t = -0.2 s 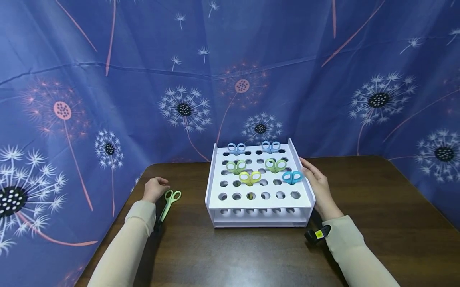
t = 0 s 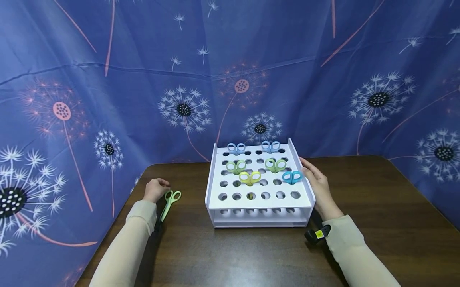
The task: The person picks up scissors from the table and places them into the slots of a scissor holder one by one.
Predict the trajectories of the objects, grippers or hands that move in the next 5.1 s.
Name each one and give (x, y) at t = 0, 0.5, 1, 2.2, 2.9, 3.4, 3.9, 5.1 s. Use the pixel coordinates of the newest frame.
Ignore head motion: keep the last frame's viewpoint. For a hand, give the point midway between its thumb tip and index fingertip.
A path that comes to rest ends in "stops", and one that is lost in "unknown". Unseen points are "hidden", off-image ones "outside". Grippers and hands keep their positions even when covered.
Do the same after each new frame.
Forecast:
light green scissors: (170, 202) (170, 202) (170, 202) (167, 193) (166, 182) (171, 175) (169, 178) (167, 183)
left hand: (171, 189) (172, 192) (169, 195) (164, 182) (161, 173) (161, 166) (158, 171) (153, 178)

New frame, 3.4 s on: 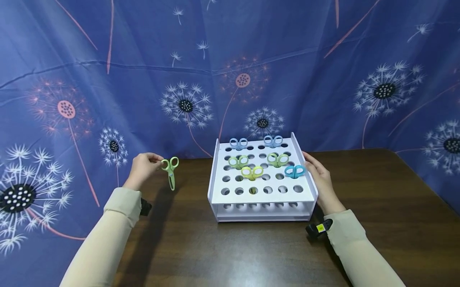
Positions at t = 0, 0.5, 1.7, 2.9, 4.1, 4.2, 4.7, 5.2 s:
light green scissors: (170, 171) (168, 174) (167, 178) (178, 188) (209, 179) (212, 177) (226, 173) (231, 174)
left hand: (164, 162) (161, 167) (157, 174) (166, 180) (197, 170) (201, 169) (215, 165) (221, 166)

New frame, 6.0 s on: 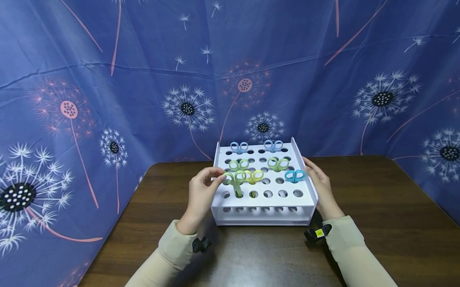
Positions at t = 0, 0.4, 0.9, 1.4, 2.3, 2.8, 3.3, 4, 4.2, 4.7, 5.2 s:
light green scissors: (236, 183) (237, 185) (238, 187) (238, 188) (238, 191) stops
left hand: (228, 175) (231, 178) (232, 180) (232, 181) (234, 185) (235, 186) (235, 186) (234, 185) (229, 182) (212, 174) (206, 173)

